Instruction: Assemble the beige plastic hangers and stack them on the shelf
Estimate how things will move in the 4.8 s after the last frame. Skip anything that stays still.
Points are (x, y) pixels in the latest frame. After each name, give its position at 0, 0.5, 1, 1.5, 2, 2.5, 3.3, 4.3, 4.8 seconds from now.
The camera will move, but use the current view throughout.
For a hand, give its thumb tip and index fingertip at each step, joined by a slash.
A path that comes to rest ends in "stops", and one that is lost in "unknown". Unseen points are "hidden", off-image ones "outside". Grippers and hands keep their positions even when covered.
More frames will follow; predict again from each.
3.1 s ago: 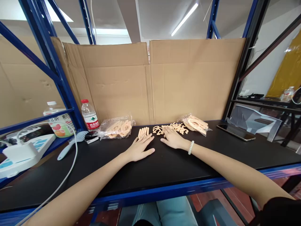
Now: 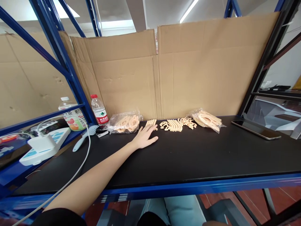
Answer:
beige plastic hanger hook: hidden hidden hidden hidden hidden hidden (165, 116) (169, 128) (169, 121)
left hand: (157, 137)/(158, 126) (155, 137)/(155, 123) (147, 131)/(148, 122) (146, 133)/(149, 126) (146, 132)/(149, 125) (146, 134)/(149, 126) (146, 133)/(148, 125) (146, 133)/(142, 131) (145, 128)/(145, 130)

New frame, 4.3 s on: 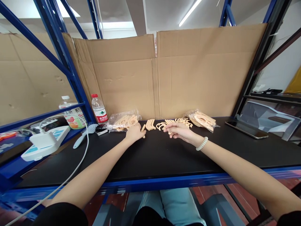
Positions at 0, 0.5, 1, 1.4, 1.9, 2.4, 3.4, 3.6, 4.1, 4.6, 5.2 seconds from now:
beige plastic hanger arm: (143, 127) (143, 122) (152, 127) (149, 129) (151, 132) (151, 132) (151, 128) (151, 127) (152, 129) (146, 125) (146, 126)
beige plastic hanger hook: (166, 127) (166, 120) (170, 125) (169, 126) (168, 129) (168, 131) (170, 126) (168, 126) (163, 126) (157, 124) (158, 125)
left hand: (144, 131)/(141, 130) (144, 126)/(144, 129) (161, 133)/(159, 131) (163, 136)/(158, 134) (164, 139)/(159, 136) (163, 139)/(159, 137) (163, 135)/(158, 133) (162, 135)/(157, 132) (166, 139)/(163, 137) (161, 134)/(160, 133) (162, 134)/(161, 133)
right hand: (167, 130)/(166, 129) (167, 130)/(167, 126) (166, 134)/(167, 131) (165, 133)/(166, 134) (166, 135)/(167, 135) (165, 136)/(167, 135) (164, 135)/(166, 134) (163, 134)/(165, 135) (163, 133)/(163, 133) (179, 118)/(179, 121) (168, 128)/(168, 129)

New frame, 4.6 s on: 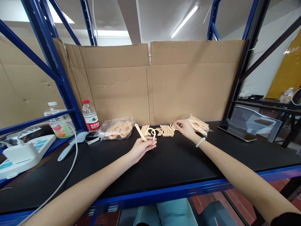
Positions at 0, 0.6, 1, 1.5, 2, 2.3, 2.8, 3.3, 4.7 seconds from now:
beige plastic hanger arm: hidden (164, 129) (163, 129) (166, 122) (164, 122) (162, 125) (159, 128) (159, 133) (163, 144)
right hand: (175, 124)/(174, 127) (163, 135)/(164, 136) (163, 135)/(162, 137) (172, 117)/(172, 118) (165, 133)/(166, 120) (160, 138)/(159, 133) (159, 139)/(157, 134) (159, 142)/(158, 140) (174, 142)/(174, 140)

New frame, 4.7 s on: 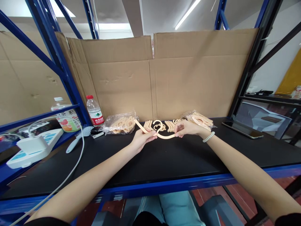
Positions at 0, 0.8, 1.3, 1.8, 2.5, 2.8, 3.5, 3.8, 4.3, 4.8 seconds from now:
beige plastic hanger arm: (143, 129) (153, 141) (154, 145) (154, 142) stops
beige plastic hanger hook: (159, 125) (161, 131) (163, 138) (164, 135) stops
beige plastic hanger arm: (167, 137) (174, 139) (175, 145) (176, 142) (174, 142) (174, 142) (174, 142) (174, 142) (175, 140) (176, 139)
left hand: (157, 131)/(153, 132) (148, 141)/(148, 141) (147, 146)/(147, 145) (146, 143)/(145, 143) (145, 143)/(143, 142) (145, 143)/(143, 143) (146, 137)/(144, 136) (146, 137)/(144, 137) (146, 143)/(144, 142) (145, 135)/(143, 134)
right hand: (176, 137)/(177, 134) (181, 140)/(182, 139) (185, 144)/(185, 142) (185, 142)/(185, 141) (180, 137)/(178, 134) (183, 163)/(168, 157) (180, 145)/(182, 147) (178, 131)/(177, 134) (182, 140)/(183, 138) (180, 134)/(181, 135)

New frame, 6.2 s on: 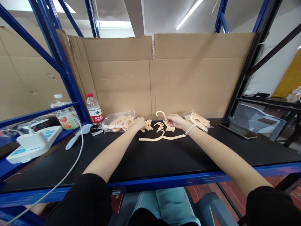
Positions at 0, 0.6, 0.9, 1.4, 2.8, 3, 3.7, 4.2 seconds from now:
beige plastic hanger arm: (145, 125) (146, 123) (144, 127) (144, 130) (144, 128) (144, 129) (146, 131) (146, 130)
beige plastic hanger hook: (161, 114) (170, 119) (168, 125) (168, 126) (167, 123) (168, 126) stops
right hand: (162, 118)/(167, 119) (165, 128)/(166, 128) (162, 134)/(162, 133) (163, 136)/(163, 137) (164, 134)/(164, 132) (164, 134)/(163, 133) (163, 137)/(164, 135) (162, 135)/(165, 134)

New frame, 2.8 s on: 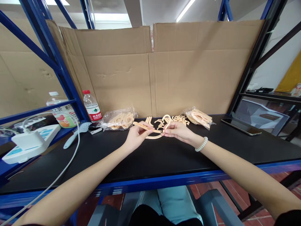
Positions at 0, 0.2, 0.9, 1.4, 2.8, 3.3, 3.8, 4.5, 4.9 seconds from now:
beige plastic hanger arm: (143, 126) (143, 126) (146, 129) (146, 128) (147, 122) (149, 124) (139, 125) (140, 126) (141, 127)
beige plastic hanger hook: (167, 120) (168, 123) (168, 124) (169, 123) (155, 125) (162, 128) (152, 123) stops
beige plastic hanger arm: hidden hidden hidden hidden (166, 121) (167, 121) (167, 113) (161, 118) (161, 114)
left hand: (154, 130)/(152, 129) (154, 131)/(152, 130) (155, 133)/(154, 133) (156, 133)/(153, 133) (158, 134)/(157, 135) (159, 135)/(156, 135) (158, 135)/(153, 132) stops
right hand: (165, 132)/(165, 130) (165, 132)/(164, 131) (163, 135)/(165, 133) (162, 133)/(165, 132) (168, 127)/(165, 126) (168, 126)/(166, 128) (171, 113)/(170, 113) (166, 123)/(167, 121) (163, 130)/(163, 125)

